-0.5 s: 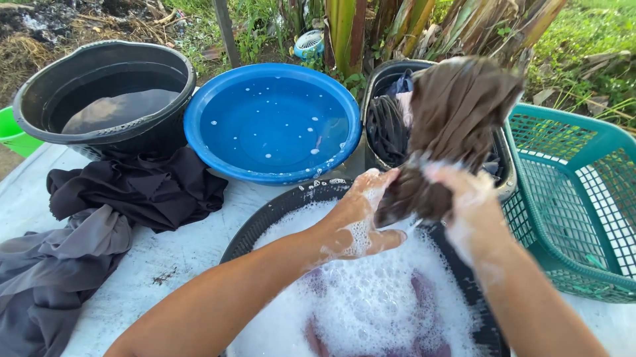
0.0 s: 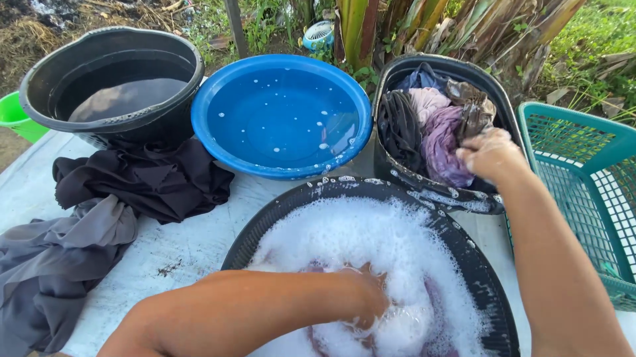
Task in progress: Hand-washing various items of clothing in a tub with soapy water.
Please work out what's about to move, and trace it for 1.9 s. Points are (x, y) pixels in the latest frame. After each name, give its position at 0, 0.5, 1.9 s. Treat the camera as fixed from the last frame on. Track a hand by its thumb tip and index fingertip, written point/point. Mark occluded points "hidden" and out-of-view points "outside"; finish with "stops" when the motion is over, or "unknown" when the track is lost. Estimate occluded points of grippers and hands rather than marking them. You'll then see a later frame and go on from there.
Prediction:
purple garment: (370, 302) (364, 265) (379, 222)
left hand: (365, 327)/(385, 308) (398, 274)/(411, 259) (378, 178)/(383, 162)
right hand: (458, 149)/(470, 139) (436, 164)/(438, 160) (379, 233)/(383, 206)

